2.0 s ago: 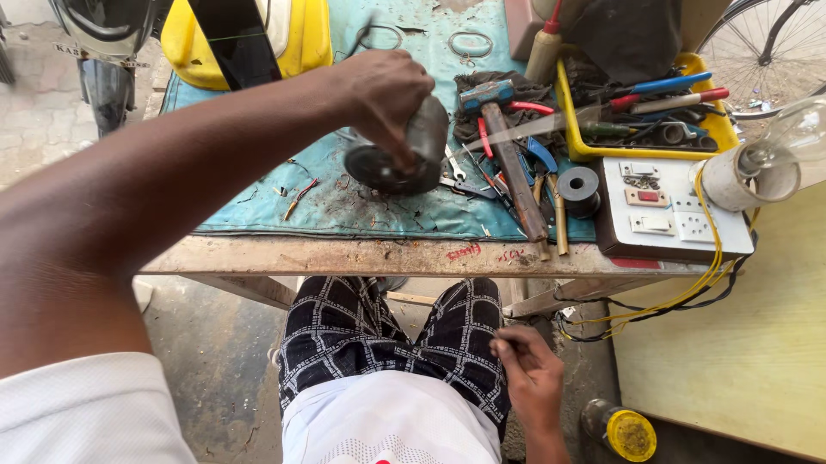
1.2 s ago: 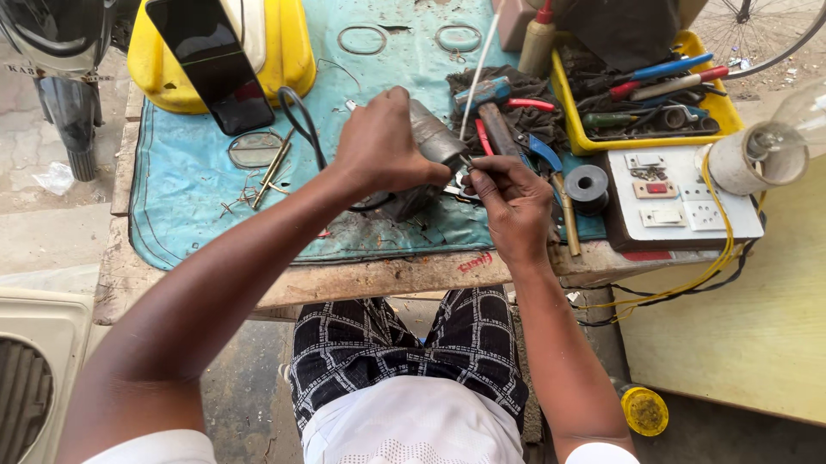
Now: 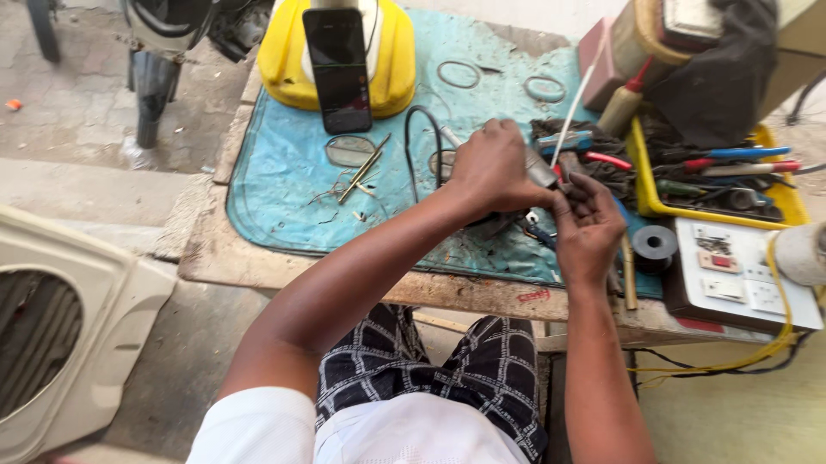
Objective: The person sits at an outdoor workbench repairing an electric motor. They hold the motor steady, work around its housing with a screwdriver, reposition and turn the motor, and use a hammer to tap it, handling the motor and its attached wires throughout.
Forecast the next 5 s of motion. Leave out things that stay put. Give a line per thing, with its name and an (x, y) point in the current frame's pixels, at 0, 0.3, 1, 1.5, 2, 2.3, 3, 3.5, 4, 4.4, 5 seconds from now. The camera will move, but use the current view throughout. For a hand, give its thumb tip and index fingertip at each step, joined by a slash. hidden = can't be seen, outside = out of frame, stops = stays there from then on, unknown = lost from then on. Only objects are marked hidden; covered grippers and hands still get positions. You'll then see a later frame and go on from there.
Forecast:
dark metal electric motor with cable: (523, 178) (508, 186) (508, 182) (505, 187) (508, 187) (513, 187) (527, 183) (532, 182) stops
left hand: (556, 202)/(502, 140) (530, 204)/(494, 145) (525, 208)/(485, 152) (521, 209)/(480, 152) (524, 206)/(487, 148) (530, 208)/(489, 146) (556, 209)/(504, 145) (553, 207)/(504, 143) (549, 208)/(504, 145) (550, 205)/(504, 146) (561, 202)/(509, 142)
right hand: (556, 194)/(568, 177) (619, 246)/(627, 237) (710, 251)/(715, 245) (703, 261)/(710, 252) (700, 245)/(706, 240) (567, 216)/(572, 207) (570, 204)/(576, 197) (574, 193)/(571, 202) (580, 192)/(564, 225) (570, 187)/(565, 200) (578, 185)/(571, 206)

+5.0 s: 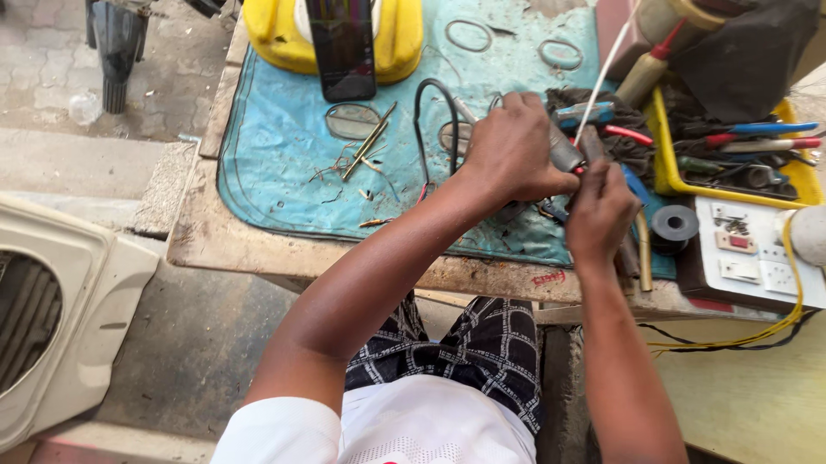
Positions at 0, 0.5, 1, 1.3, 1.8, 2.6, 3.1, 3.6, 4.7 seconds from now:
left hand: (581, 177)/(524, 113) (580, 177)/(522, 107) (569, 178)/(522, 111) (568, 177)/(519, 105) (566, 177)/(516, 107) (569, 179)/(519, 107) (571, 175)/(521, 106) (568, 179)/(519, 107) (560, 177)/(513, 105)
right hand: (598, 159)/(586, 181) (599, 155)/(585, 176) (582, 195)/(589, 158) (590, 190)/(586, 175) (598, 179)/(590, 169) (596, 180)/(594, 168) (587, 152)/(588, 145) (590, 145)/(569, 156) (576, 165)/(583, 159)

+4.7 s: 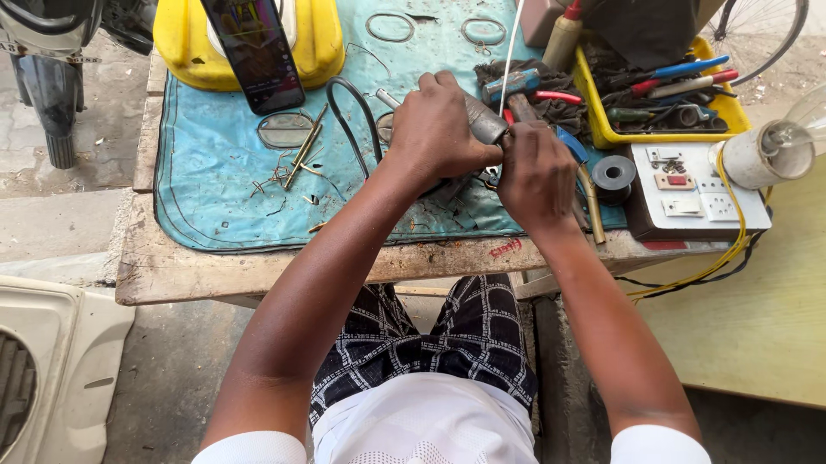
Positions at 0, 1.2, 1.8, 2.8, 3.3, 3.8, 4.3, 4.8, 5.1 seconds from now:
dark metal electric motor with cable: (478, 129) (422, 161) (459, 153) (442, 150) (448, 152) (452, 155) (450, 157) (433, 163) (428, 164)
left hand: (497, 152)/(440, 90) (490, 148)/(444, 107) (468, 138)/(445, 100) (452, 217)/(366, 158) (451, 216)/(381, 163) (455, 218)/(388, 163) (448, 221)/(386, 165) (436, 231)/(367, 180) (430, 232)/(359, 182)
right hand: (508, 138)/(515, 131) (654, 231)/(656, 231) (651, 166)/(657, 158) (492, 222)/(489, 214) (482, 220)/(480, 211) (476, 224)/(477, 212) (461, 220)/(468, 212) (593, 214)/(607, 204) (696, 180)/(701, 173)

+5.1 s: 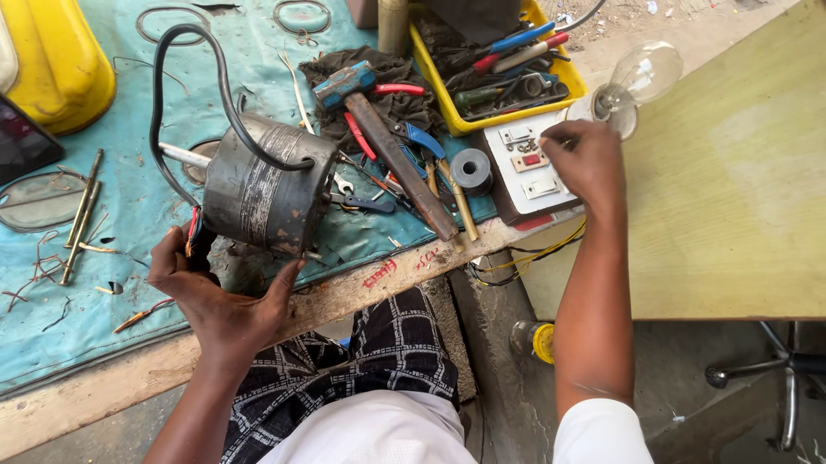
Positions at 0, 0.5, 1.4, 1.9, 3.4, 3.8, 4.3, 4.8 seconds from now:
dark metal electric motor with cable: (268, 184) (266, 186) (274, 181) (276, 181) (286, 176) stops
left hand: (294, 260)/(176, 232) (295, 261)/(180, 231) (302, 255)/(188, 223) (309, 251)/(189, 216) (315, 248)/(201, 212) stops
right hand: (545, 142)/(548, 134) (525, 147)/(534, 149) (519, 149)/(527, 142) (536, 153)/(541, 145) (347, 244)/(351, 235) (337, 249)/(338, 247) (344, 257)/(362, 242) (344, 257)/(357, 242)

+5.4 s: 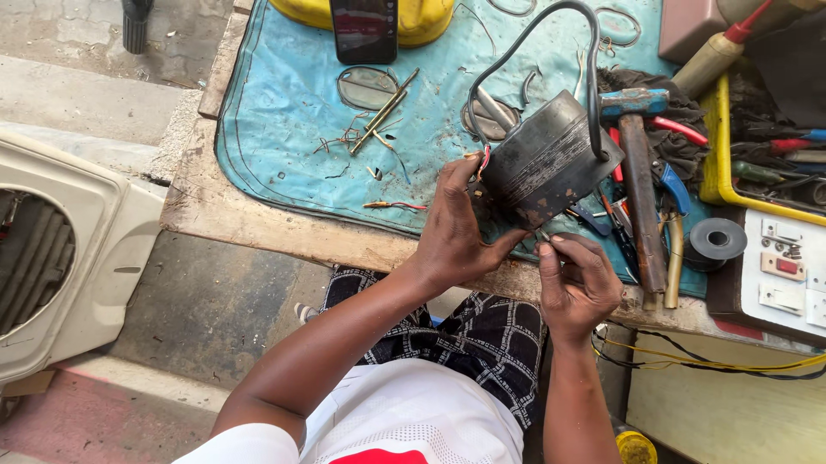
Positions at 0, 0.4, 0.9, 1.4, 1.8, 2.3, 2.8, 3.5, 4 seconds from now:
right hand: (547, 246)/(558, 241) (541, 244)/(554, 245) (542, 240)/(556, 237) (543, 241)/(557, 239) (547, 235)/(555, 240) (549, 236)/(554, 237) (541, 239)/(548, 238) (550, 227)/(542, 236) (545, 234)/(552, 223)

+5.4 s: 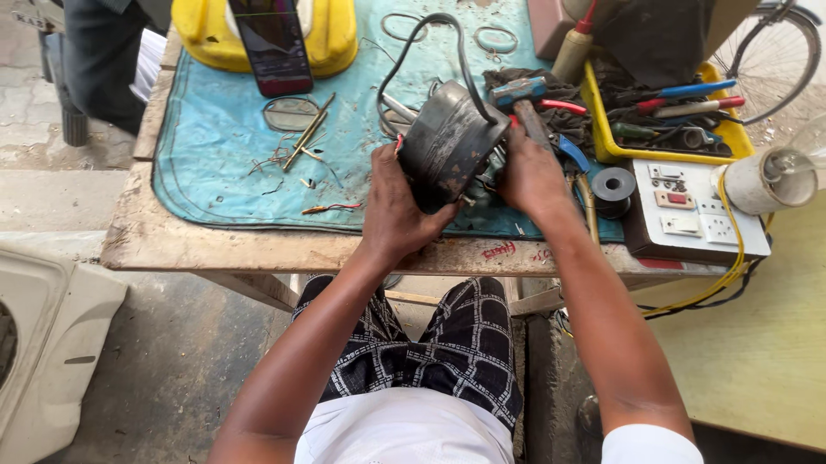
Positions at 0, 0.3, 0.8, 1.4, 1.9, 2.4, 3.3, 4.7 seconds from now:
small silver wrench: hidden (549, 165) (504, 200) (500, 199) (485, 212) (478, 225) (494, 229) (507, 199)
right hand: (504, 168)/(516, 117) (576, 164)/(581, 167) (527, 193)/(527, 196) (523, 193)/(520, 199) (502, 220)/(492, 250) (470, 246)/(490, 211) (505, 246)/(510, 234) (496, 190)/(484, 209)

